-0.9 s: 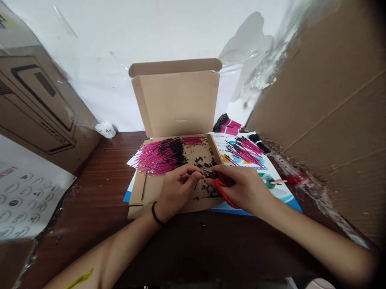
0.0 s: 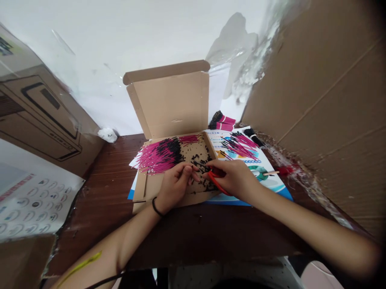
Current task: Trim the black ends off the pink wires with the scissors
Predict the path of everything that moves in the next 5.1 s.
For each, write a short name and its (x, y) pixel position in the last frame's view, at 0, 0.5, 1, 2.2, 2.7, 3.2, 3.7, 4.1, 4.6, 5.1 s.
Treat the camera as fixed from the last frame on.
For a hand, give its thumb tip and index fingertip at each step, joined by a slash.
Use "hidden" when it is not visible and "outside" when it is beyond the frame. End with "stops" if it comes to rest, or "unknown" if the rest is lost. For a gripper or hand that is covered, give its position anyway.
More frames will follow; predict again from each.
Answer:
red-handled scissors: (213, 177) (209, 181) (228, 158) (215, 176) (210, 179) (211, 179) (212, 178) (212, 179) (211, 179) (213, 176)
left hand: (193, 165)/(198, 171) (193, 174)/(199, 177) (163, 146)/(164, 158) (197, 169)/(195, 171) (198, 171)/(196, 175) (198, 173)/(197, 178) (197, 170)/(198, 173) (199, 172)/(199, 177) (198, 171)/(198, 176) (193, 168)/(192, 169)
right hand: (204, 175)/(205, 169) (201, 181)/(197, 170) (222, 158)/(217, 155) (206, 174)/(209, 170) (202, 181)/(202, 172) (204, 180)/(209, 178) (205, 178)/(206, 175) (206, 178)/(211, 179) (206, 179)/(206, 176) (205, 174)/(209, 175)

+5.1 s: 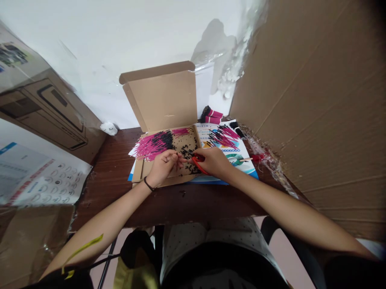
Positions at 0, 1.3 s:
red-handled scissors: (197, 161) (201, 152)
left hand: (178, 155)/(179, 156) (169, 148)/(169, 151)
right hand: (189, 160)/(194, 161) (199, 149)/(194, 145)

